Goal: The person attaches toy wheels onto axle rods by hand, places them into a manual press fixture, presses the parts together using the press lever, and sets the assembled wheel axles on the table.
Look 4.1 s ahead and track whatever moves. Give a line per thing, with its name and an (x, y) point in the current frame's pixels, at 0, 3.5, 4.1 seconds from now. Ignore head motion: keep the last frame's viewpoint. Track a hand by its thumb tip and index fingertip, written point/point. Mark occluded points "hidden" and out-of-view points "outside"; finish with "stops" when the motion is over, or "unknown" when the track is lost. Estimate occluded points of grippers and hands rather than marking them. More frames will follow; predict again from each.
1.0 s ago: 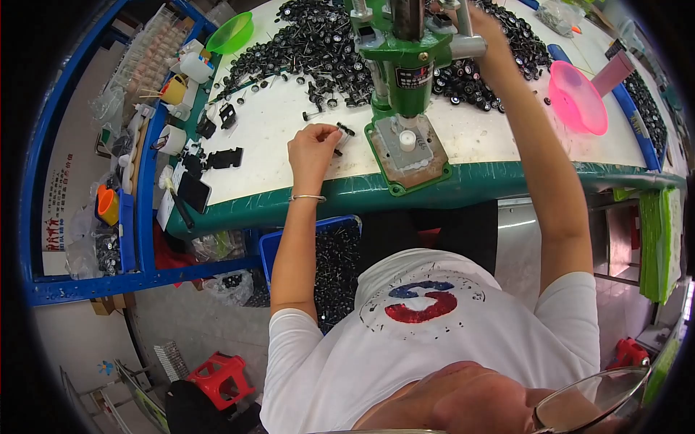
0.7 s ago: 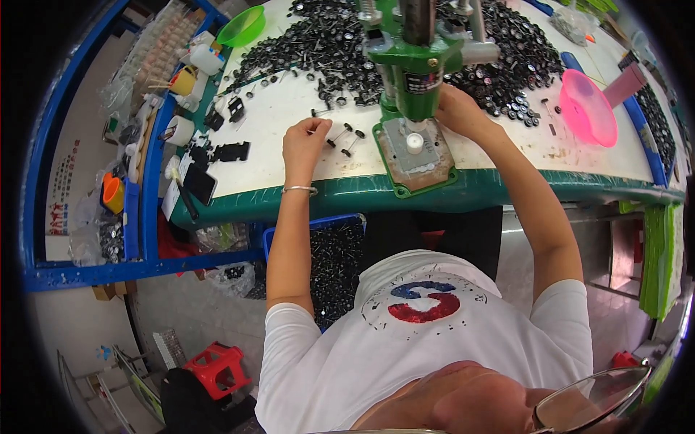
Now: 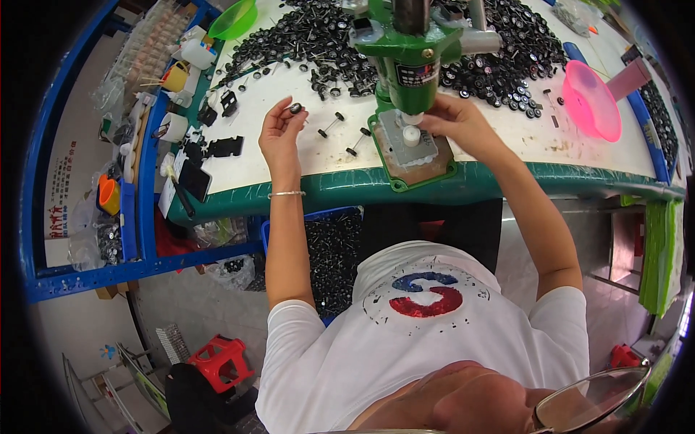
axle rod with black wheel: (295, 110) (340, 120) (335, 128)
left hand: (306, 113)/(297, 100) (352, 132)/(348, 131) (324, 98)/(320, 93)
right hand: (420, 119)/(415, 111) outside (428, 93)/(421, 87)

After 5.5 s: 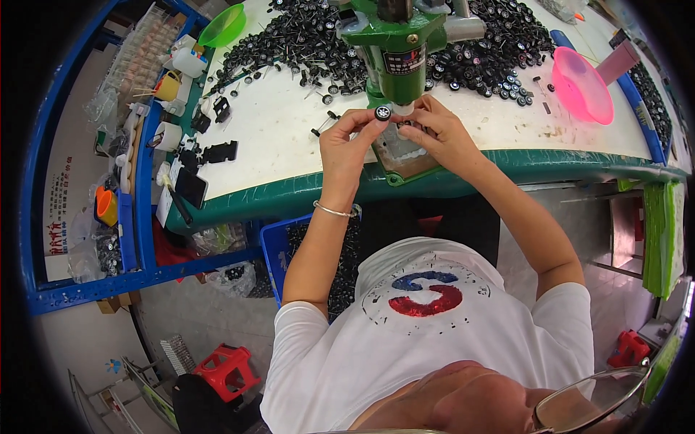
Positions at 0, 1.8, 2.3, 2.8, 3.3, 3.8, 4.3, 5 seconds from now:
metal press lever: (462, 7) hidden (480, 13) outside (461, 2) stops
axle with two black wheels: (324, 124) (324, 124) (324, 124) (324, 124) (344, 119) hidden hidden hidden
axle with two black wheels: (338, 132) (338, 132) (338, 132) (338, 132) (353, 130) hidden hidden hidden
axle rod with black wheel: (327, 126) (327, 126) (327, 126) (327, 126) (348, 125) hidden hidden hidden
axle rod with black wheel: (382, 113) (401, 121) (404, 122) (403, 116) (347, 139) hidden hidden hidden
left hand: (383, 124)/(382, 116) (404, 123)/(400, 119) (406, 125)/(404, 118) (406, 118)/(405, 109) (360, 139)/(349, 130) (285, 234)/(282, 222) (323, 108)/(317, 102) (332, 98)/(326, 94)

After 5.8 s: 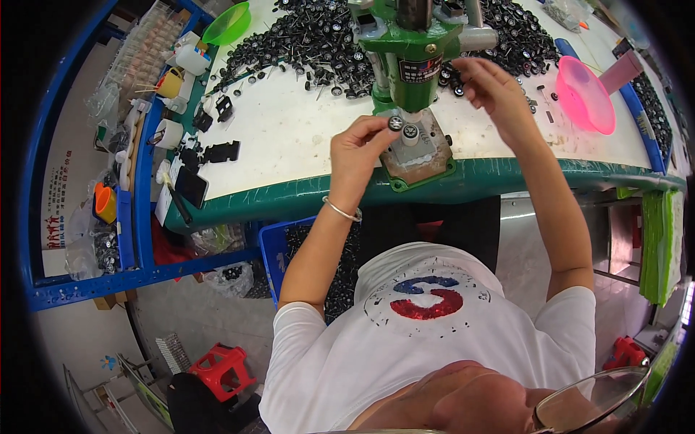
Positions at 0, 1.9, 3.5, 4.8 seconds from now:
black toy wheel: (410, 131) (399, 134) (444, 124) (465, 121)
left hand: (392, 133)/(392, 124) (394, 123)/(393, 114) (379, 125)/(379, 119) (361, 104)/(357, 101)

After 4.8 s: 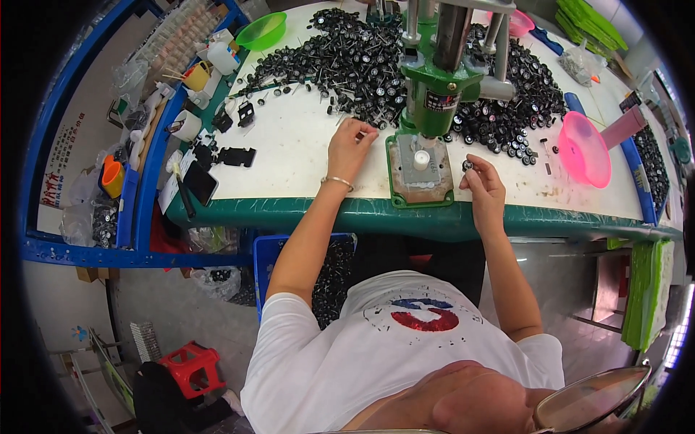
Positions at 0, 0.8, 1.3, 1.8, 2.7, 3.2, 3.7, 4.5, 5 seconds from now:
metal press lever: (502, 49) (502, 49) (502, 49) (502, 49) (498, 73) hidden hidden (499, 63) (499, 63)
black toy wheel: (468, 166) (462, 165) (450, 157) (421, 156) (421, 159) (421, 159) (418, 155) (372, 174) (372, 174)
axle rod with black wheel: (361, 136) (371, 131) (371, 141) (384, 149) (421, 148) (421, 151) (409, 140) (377, 160) (377, 160)
left hand: (375, 136)/(373, 133) (369, 136)/(365, 136) (370, 148)/(365, 141) (385, 157)/(386, 150) (424, 150)/(425, 144) (423, 156)/(423, 149) (411, 145)/(413, 141) (368, 128)/(367, 124) (361, 120)/(360, 117)
right hand: (468, 172)/(467, 157) (461, 172)/(460, 158) (451, 165)/(448, 150) (423, 164)/(423, 150) outside unknown

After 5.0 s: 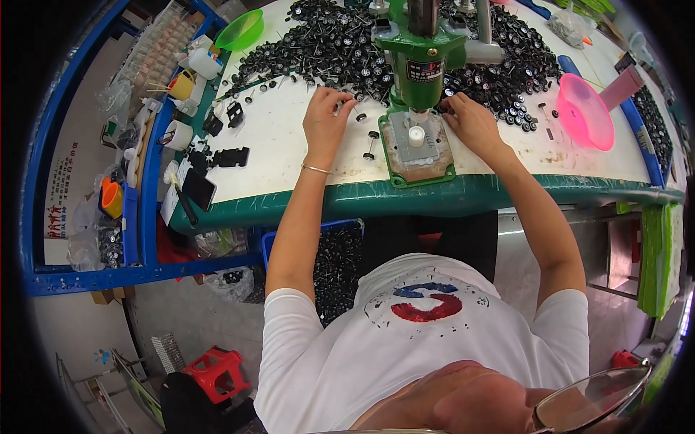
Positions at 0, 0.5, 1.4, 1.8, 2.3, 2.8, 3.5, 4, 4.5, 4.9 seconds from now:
metal press lever: (483, 20) (483, 20) (483, 20) (483, 20) (483, 20) (483, 20) (487, 26) (494, 41) (491, 26) (485, 27)
axle rod with black wheel: hidden (334, 103) (313, 106) (351, 117) (381, 128) (416, 124) (418, 126) (417, 130) (360, 133) (357, 140)
black toy wheel: hidden (444, 112) (505, 155) (462, 131) hidden hidden (418, 136) (418, 138) (358, 151) (352, 155)
left hand: (351, 103)/(349, 100) (347, 98)/(341, 94) (315, 113)/(311, 101) (350, 127)/(348, 118) (386, 137)/(384, 130) (417, 134)/(416, 125) (421, 129)/(422, 122) (422, 130)/(420, 124) (360, 135)/(355, 136) (361, 111)/(346, 118)
right hand: (445, 116)/(447, 109) (449, 112)/(450, 106) (499, 161)/(498, 146) (465, 139)/(461, 122) (422, 141)/(419, 130) (466, 83)/(458, 67) unknown

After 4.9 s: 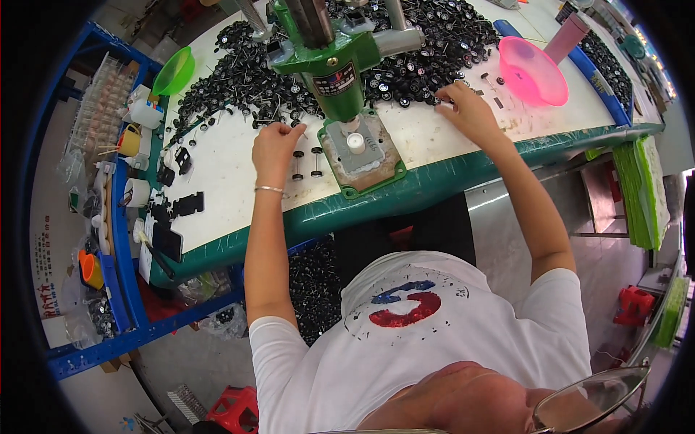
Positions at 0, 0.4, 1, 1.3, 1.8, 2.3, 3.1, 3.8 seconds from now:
metal press lever: (395, 14) (395, 14) (395, 14) (395, 14) (400, 15) (407, 20) (408, 1) (407, 7)
axle rod with black wheel: (294, 124) (284, 125) (343, 125) (358, 128) (355, 128) (358, 136) (297, 143) (285, 152)
black toy wheel: hidden (447, 95) (355, 140) (359, 140) (359, 140) (360, 144) (298, 163) (285, 167)
left hand: (302, 128)/(289, 138) (290, 130)/(286, 128) (343, 136)/(342, 127) (358, 133)/(356, 125) (357, 130)/(356, 122) (359, 138)/(356, 130) (300, 144)/(300, 145) (279, 130)/(274, 125)
right hand: (439, 104)/(442, 98) (445, 96)/(445, 91) (360, 133)/(353, 127) (401, 75)/(389, 70) unknown

